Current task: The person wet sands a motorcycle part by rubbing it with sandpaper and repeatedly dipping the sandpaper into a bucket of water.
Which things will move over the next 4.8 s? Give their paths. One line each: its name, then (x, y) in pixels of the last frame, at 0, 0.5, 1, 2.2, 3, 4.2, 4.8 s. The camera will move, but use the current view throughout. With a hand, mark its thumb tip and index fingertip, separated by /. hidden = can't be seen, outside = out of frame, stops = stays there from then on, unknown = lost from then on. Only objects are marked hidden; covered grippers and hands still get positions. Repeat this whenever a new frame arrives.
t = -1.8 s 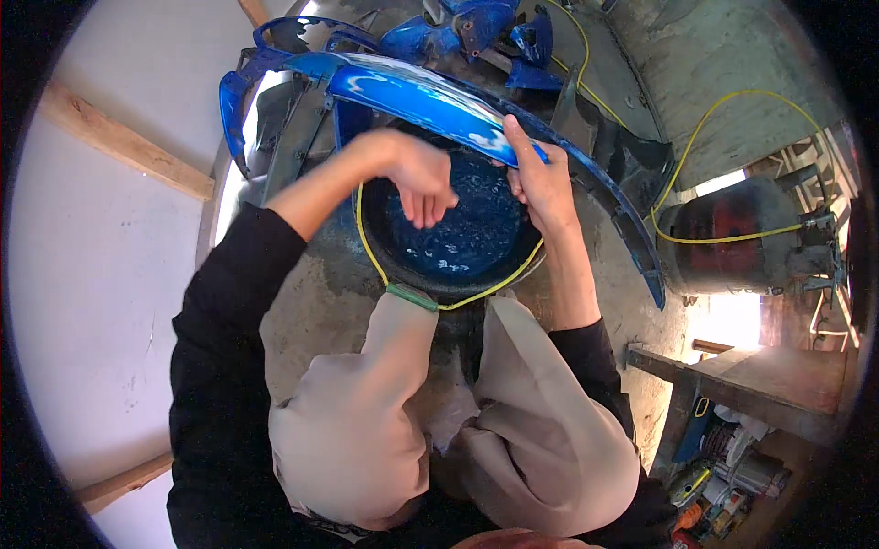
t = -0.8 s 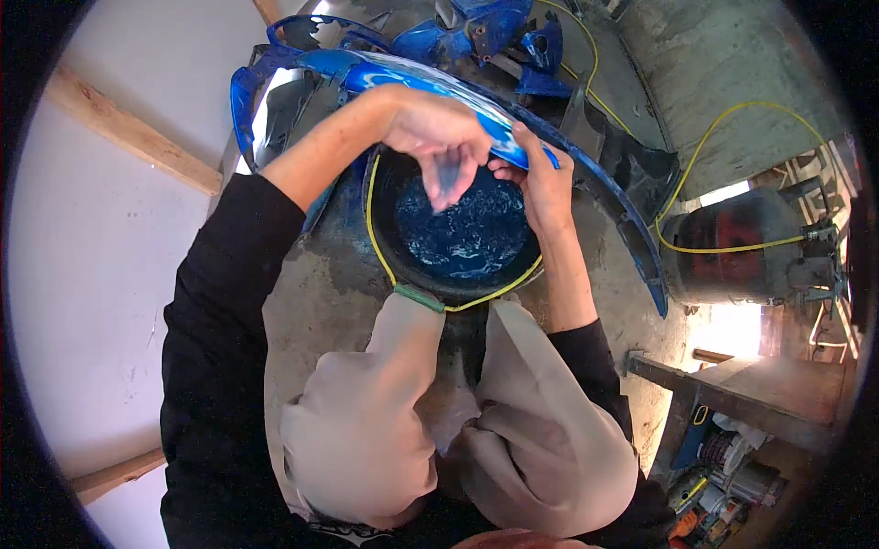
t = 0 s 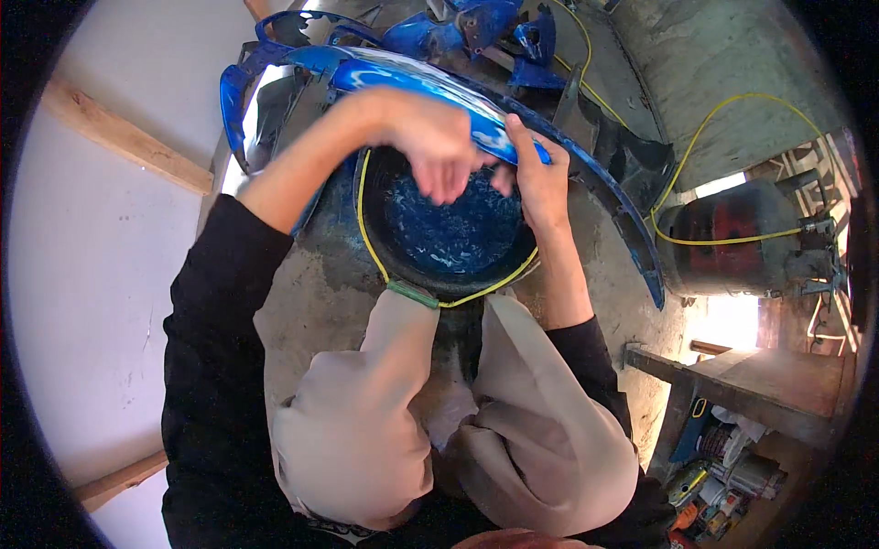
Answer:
long blue motorcycle fairing with white decal: (450, 96) (442, 103) (438, 101) (435, 100) (434, 119) (452, 84) (434, 83)
left hand: (481, 163)/(450, 189) (445, 195)/(425, 200) (464, 189)/(441, 216) (391, 119)/(384, 75) (411, 150)/(412, 112) (452, 224)/(448, 212) (450, 243)/(446, 234)
right hand: (510, 113)/(491, 131) (509, 111)/(499, 147) (506, 111)/(495, 143) (512, 113)/(495, 139) (496, 150)/(483, 168) (522, 86)/(513, 124) (515, 92)/(502, 128)

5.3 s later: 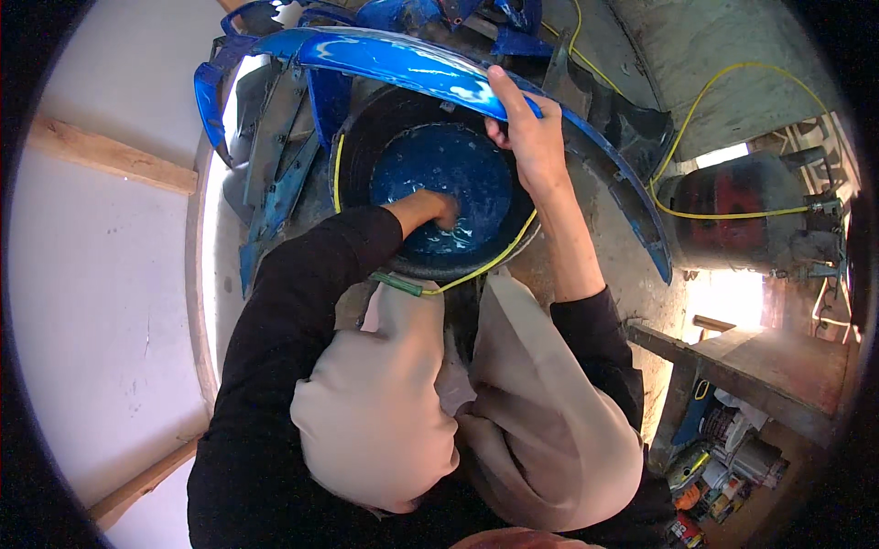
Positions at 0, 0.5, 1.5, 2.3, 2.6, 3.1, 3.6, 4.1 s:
long blue motorcycle fairing with white decal: (419, 66) (419, 68) (413, 86) (399, 103) (414, 123) (379, 117) (381, 117) (376, 125)
dark piece of sandpaper: hidden hidden (443, 170) (334, 133) (392, 111) (437, 147) (434, 153) (322, 99)
left hand: (444, 227)/(444, 217) (447, 231)/(447, 217) (427, 169)/(436, 156) (323, 139)/(333, 119) (373, 158)/(396, 124) (393, 168)/(419, 142) (386, 166)/(413, 143) (324, 127)/(337, 102)
right hand: (492, 67)/(480, 103) (493, 69)/(480, 106) (481, 96)/(467, 125) (483, 125)/(449, 132) (500, 136)/(442, 141) (485, 142)/(442, 157) (479, 151)/(447, 163) (471, 151)/(441, 167)

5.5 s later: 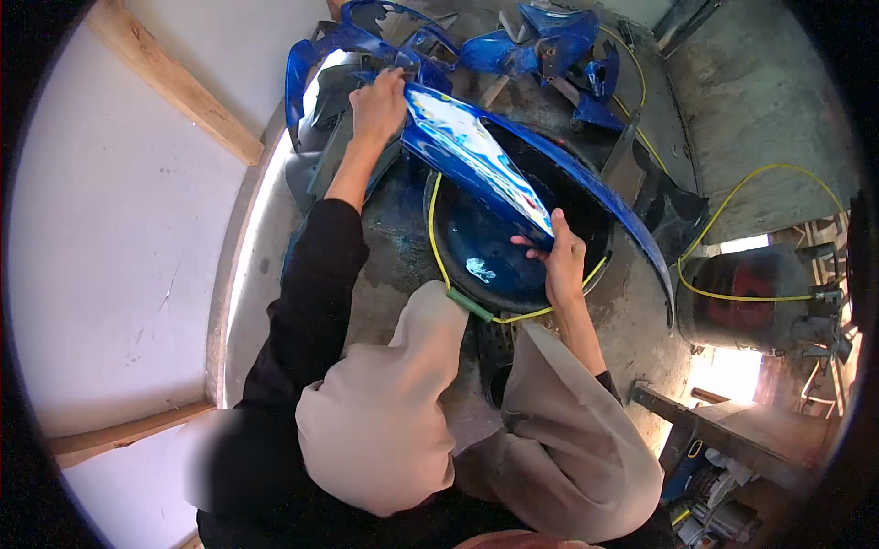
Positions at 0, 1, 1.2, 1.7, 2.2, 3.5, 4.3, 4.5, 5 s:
long blue motorcycle fairing with white decal: (478, 154) (508, 166) (499, 153) (506, 168) (495, 163) (495, 163) (505, 160) (502, 168) (506, 169)
dark piece of sandpaper: (404, 75) (477, 125) (534, 184) (489, 141) (440, 104) (435, 98) (568, 235) (447, 114) (457, 108)
left hand: (423, 88)/(427, 77) (467, 153)/(486, 130) (489, 185)/(519, 170) (465, 160)/(488, 141) (437, 125)/(449, 108) (427, 122)/(439, 106) (525, 233)/(552, 222) (440, 143)/(453, 122) (452, 133)/(464, 114)
right hand: (568, 209)/(537, 212) (576, 211)/(542, 219) (578, 211)/(544, 218) (575, 212)/(543, 220) (571, 210)/(538, 217) (576, 209)/(533, 217) (606, 220)/(542, 213) (600, 215)/(533, 209) (598, 215)/(538, 215)

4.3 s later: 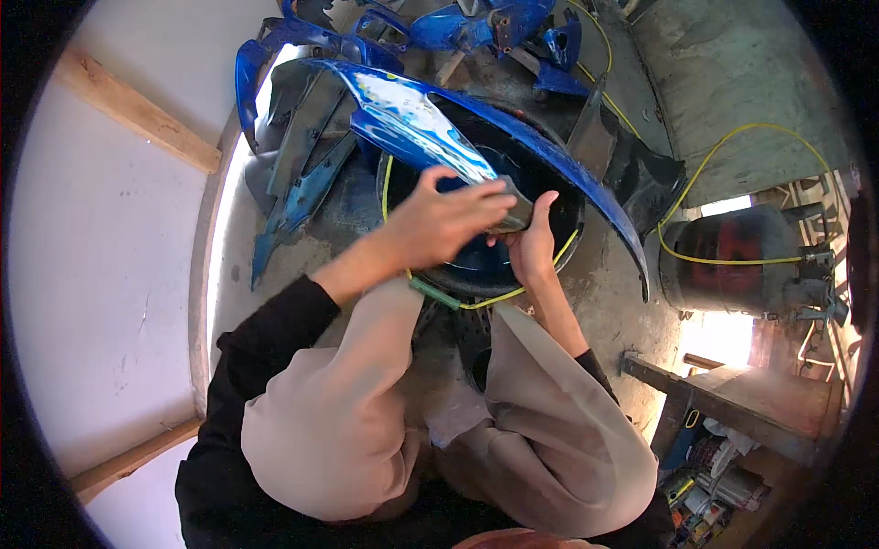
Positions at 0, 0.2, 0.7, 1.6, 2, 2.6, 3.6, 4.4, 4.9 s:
long blue motorcycle fairing with white decal: (434, 135) (430, 144) (435, 144) (413, 139) (428, 140) (426, 142) (448, 145) (428, 142) (431, 130)
dark piece of sandpaper: (511, 206) (364, 97) (376, 88) (322, 77) (351, 68) (333, 72) (432, 95) (363, 82) (483, 166)
left hand: (463, 210)/(491, 194) (360, 128)/(372, 103) (372, 115)/(384, 93) (327, 98)/(336, 80) (348, 80)/(358, 71) (335, 80)/(339, 68) (408, 111)/(417, 96) (354, 104)/(363, 83) (438, 172)/(461, 152)
right hand: (553, 184)/(482, 185) (545, 180)/(472, 183) (543, 180)/(478, 188) (526, 176)/(473, 190) (534, 177)/(483, 190) (531, 179)/(481, 191) (533, 182)/(487, 193) (527, 179)/(478, 191) (558, 185)/(486, 191)

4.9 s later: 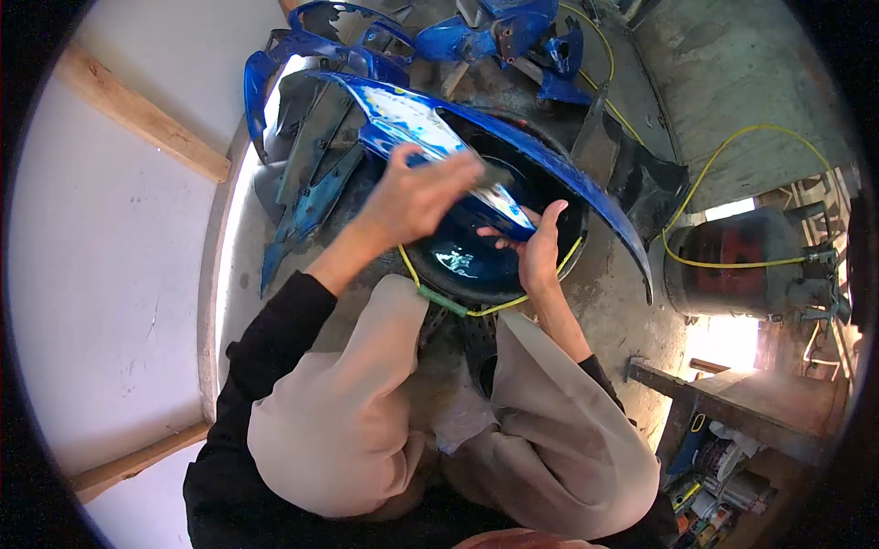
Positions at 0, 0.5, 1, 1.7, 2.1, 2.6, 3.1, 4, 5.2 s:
long blue motorcycle fairing with white decal: (439, 140) (443, 148) (435, 150) (450, 153) (481, 145) (475, 138) (485, 118) (495, 130) (498, 154)
dark piece of sandpaper: (490, 176) (516, 194) (488, 184) (407, 124) (455, 137) (442, 97) (443, 90) (456, 104) (469, 126)
left hand: (447, 182)/(469, 162) (473, 204)/(492, 185) (450, 196)/(473, 175) (397, 160)/(415, 135) (426, 168)/(447, 142) (443, 144)/(452, 110) (426, 124)/(436, 93) (427, 128)/(443, 102) (445, 147)/(458, 125)
right hand: (563, 193)/(493, 199) (572, 199)/(495, 197) (566, 194)/(496, 200) (536, 178)/(506, 185) (584, 160)/(537, 165) (574, 150)/(527, 154) (581, 125)/(532, 146) (583, 124)/(529, 152) (585, 172)/(542, 186)

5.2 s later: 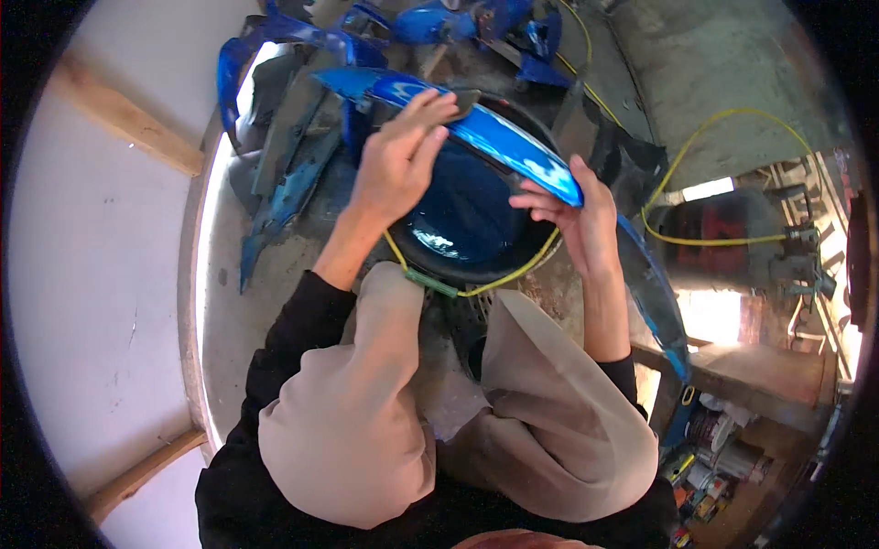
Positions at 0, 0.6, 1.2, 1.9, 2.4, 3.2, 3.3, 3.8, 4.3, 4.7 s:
long blue motorcycle fairing with white decal: (492, 133) (502, 130) (503, 149) (467, 135) (479, 142) (473, 134) (476, 141) (477, 141) (482, 137) (468, 111)
dark piece of sandpaper: (463, 104) (471, 101) (497, 125) (509, 175) (431, 103) (529, 177) (414, 90) (414, 85) (446, 102) (521, 134)
left hand: (439, 125)/(451, 103) (456, 131)/(466, 107) (462, 149)/(476, 124) (475, 198)/(500, 170) (416, 125)/(425, 103) (486, 183)/(501, 159) (408, 114)/(414, 99) (414, 117)/(423, 94) (435, 113)/(442, 98) (508, 148)/(505, 132)
right hand: (579, 151)/(535, 166) (589, 141)/(538, 161) (573, 160)/(524, 163) (563, 173)/(518, 174) (568, 166)/(523, 169) (570, 169)/(526, 172) (566, 166)/(522, 171) (569, 165)/(526, 167) (566, 151)/(521, 158) (576, 140)/(534, 152)

